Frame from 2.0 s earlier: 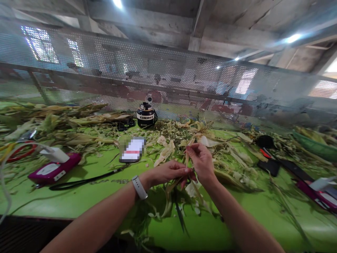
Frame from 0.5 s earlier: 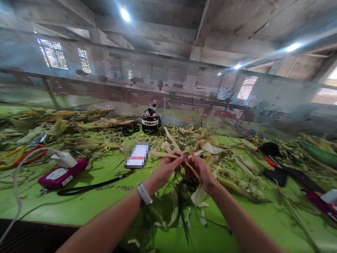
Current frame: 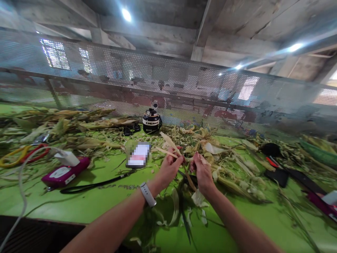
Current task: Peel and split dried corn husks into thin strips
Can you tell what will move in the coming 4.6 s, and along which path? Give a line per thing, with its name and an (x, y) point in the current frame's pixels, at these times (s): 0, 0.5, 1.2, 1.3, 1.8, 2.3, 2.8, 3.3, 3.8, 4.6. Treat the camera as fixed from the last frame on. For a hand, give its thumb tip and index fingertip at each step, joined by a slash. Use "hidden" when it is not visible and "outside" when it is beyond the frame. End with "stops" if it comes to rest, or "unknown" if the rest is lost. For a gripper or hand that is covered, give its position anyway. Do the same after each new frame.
knotted dried corn husk strips: (182, 157) (188, 157) (185, 157) (185, 158) (188, 159) (187, 162) (188, 161) (192, 161) (191, 159) (188, 160)
left hand: (184, 156)/(183, 150) (186, 156)/(188, 156) (184, 154)/(179, 166) (184, 156)/(180, 167) (188, 162)/(186, 175) (178, 154)/(179, 152) (190, 163)/(188, 169) (190, 163)/(192, 175) (190, 164)/(192, 167) (187, 164)/(187, 171)
right hand: (196, 152)/(193, 164) (186, 159)/(186, 159) (184, 161)/(184, 164) (184, 161)/(184, 165) (185, 161)/(187, 164) (187, 168)/(186, 164) (189, 158)/(190, 161) (190, 156)/(187, 160) (190, 157)/(186, 157) (189, 157)/(188, 165)

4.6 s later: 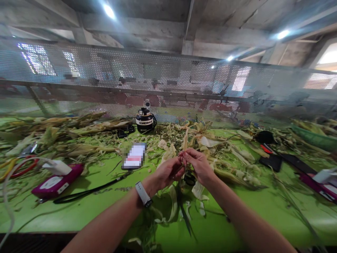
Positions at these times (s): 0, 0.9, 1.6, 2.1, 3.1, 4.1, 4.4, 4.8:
knotted dried corn husk strips: (183, 156) (180, 156) (181, 158) (176, 151) (169, 145) (179, 152) (180, 152) (172, 149)
left hand: (182, 160)/(183, 167) (181, 154)/(183, 159) (185, 157)/(180, 166) (179, 150)/(181, 151) (172, 145)/(170, 142) (182, 156)/(181, 154) (184, 158)/(181, 154) (176, 151)/(173, 150)
right hand: (183, 153)/(183, 161) (187, 149)/(183, 159) (187, 151)/(188, 156) (197, 145)/(196, 147) (177, 159)/(179, 163) (185, 152)/(186, 156) (184, 152)/(186, 154) (182, 156)/(180, 155)

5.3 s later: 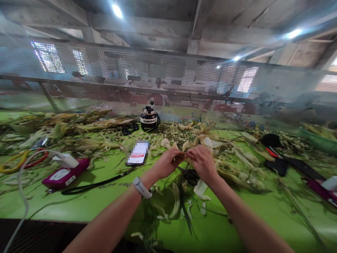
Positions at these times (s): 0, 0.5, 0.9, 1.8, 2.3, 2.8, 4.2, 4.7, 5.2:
knotted dried corn husk strips: (184, 153) (184, 152) (183, 150) (186, 154) (186, 155) (183, 153) (182, 154) (183, 156) (186, 161)
left hand: (183, 159)/(185, 163) (187, 158)/(186, 158) (184, 153)/(180, 149) (188, 162)/(186, 153) (190, 158)/(187, 159) (186, 157)/(185, 158) (188, 158)/(186, 159) (190, 161)/(188, 162) (188, 165)/(189, 166)
right hand: (187, 153)/(187, 156) (188, 151)/(188, 155) (189, 150)/(191, 149) (189, 152)/(189, 155) (196, 148)/(196, 151) (195, 145)/(198, 145) (189, 153)/(188, 156) (187, 154)/(187, 151) (187, 155)/(187, 154)

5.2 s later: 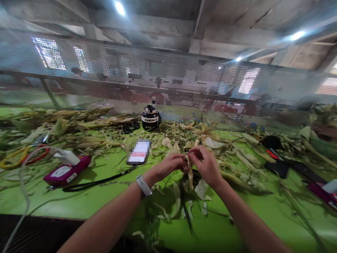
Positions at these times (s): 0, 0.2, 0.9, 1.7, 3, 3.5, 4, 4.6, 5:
knotted dried corn husk strips: (188, 161) (190, 162) (195, 153) (189, 155) (182, 149) (178, 147) (187, 156) (188, 160) (191, 162)
left hand: (190, 165)/(191, 166) (188, 158)/(190, 163) (189, 155)/(189, 161) (194, 163)/(192, 167) (185, 150)/(182, 157) (184, 148)/(180, 153) (193, 158)/(191, 167) (196, 166)/(190, 171) (197, 170)/(196, 179)
right hand: (189, 154)/(189, 154) (191, 153)/(191, 152) (204, 142)/(198, 147) (189, 151)/(186, 160) (184, 160)/(189, 165) (195, 155)/(197, 162) (194, 150)/(191, 153) (191, 154)/(189, 147) (188, 155)/(188, 158)

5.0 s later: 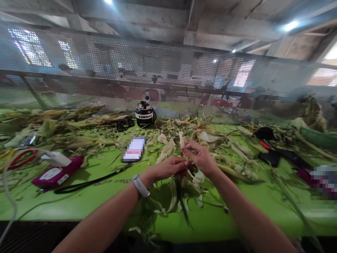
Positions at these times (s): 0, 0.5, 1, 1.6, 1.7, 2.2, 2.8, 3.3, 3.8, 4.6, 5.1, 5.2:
knotted dried corn husk strips: (186, 156) (180, 146) (181, 146) (182, 147) (179, 147) (182, 148) (176, 143) (173, 142) (182, 151) (183, 150) stops
left hand: (192, 164)/(192, 173) (183, 149)/(182, 143) (183, 150)/(183, 148) (181, 148)/(185, 148) (182, 147)/(184, 151) (185, 150)/(185, 156) (180, 144)/(180, 151) (178, 142)/(175, 150) (186, 152)/(183, 159) (186, 149)/(180, 157) (188, 153)/(182, 160) (186, 152)/(184, 157)
right hand: (183, 149)/(183, 153) (183, 152)/(180, 149) (183, 148)/(182, 153) (185, 148)/(182, 148) (183, 150)/(179, 149) (186, 144)/(184, 146) (185, 146)/(188, 150) (179, 153)/(183, 158) unknown

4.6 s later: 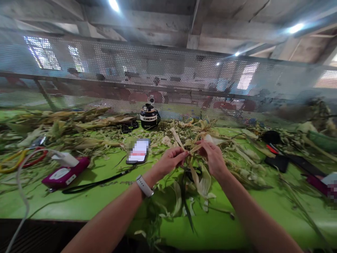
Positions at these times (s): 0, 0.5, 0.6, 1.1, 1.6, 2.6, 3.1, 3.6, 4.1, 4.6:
knotted dried corn husk strips: (188, 153) (190, 156) (190, 154) (191, 156) (191, 156) (176, 143) (176, 144) (176, 144) (184, 150) (185, 147)
left hand: (191, 153)/(185, 160) (193, 157)/(187, 163) (191, 156)/(189, 161) (195, 160)/(192, 164) (194, 159)/(189, 163) (175, 141)/(176, 143) (181, 144)/(178, 144) (179, 144)/(177, 144) (187, 155)/(185, 153) (188, 152)/(185, 153)
right hand: (200, 141)/(196, 146) (197, 142)/(194, 150) (200, 141)/(196, 146) (189, 150)/(188, 151) (194, 147)/(194, 145) (193, 149)/(193, 148) (180, 167)/(180, 170) (181, 162)/(179, 164) (192, 149)/(190, 150) (192, 148)/(194, 147)

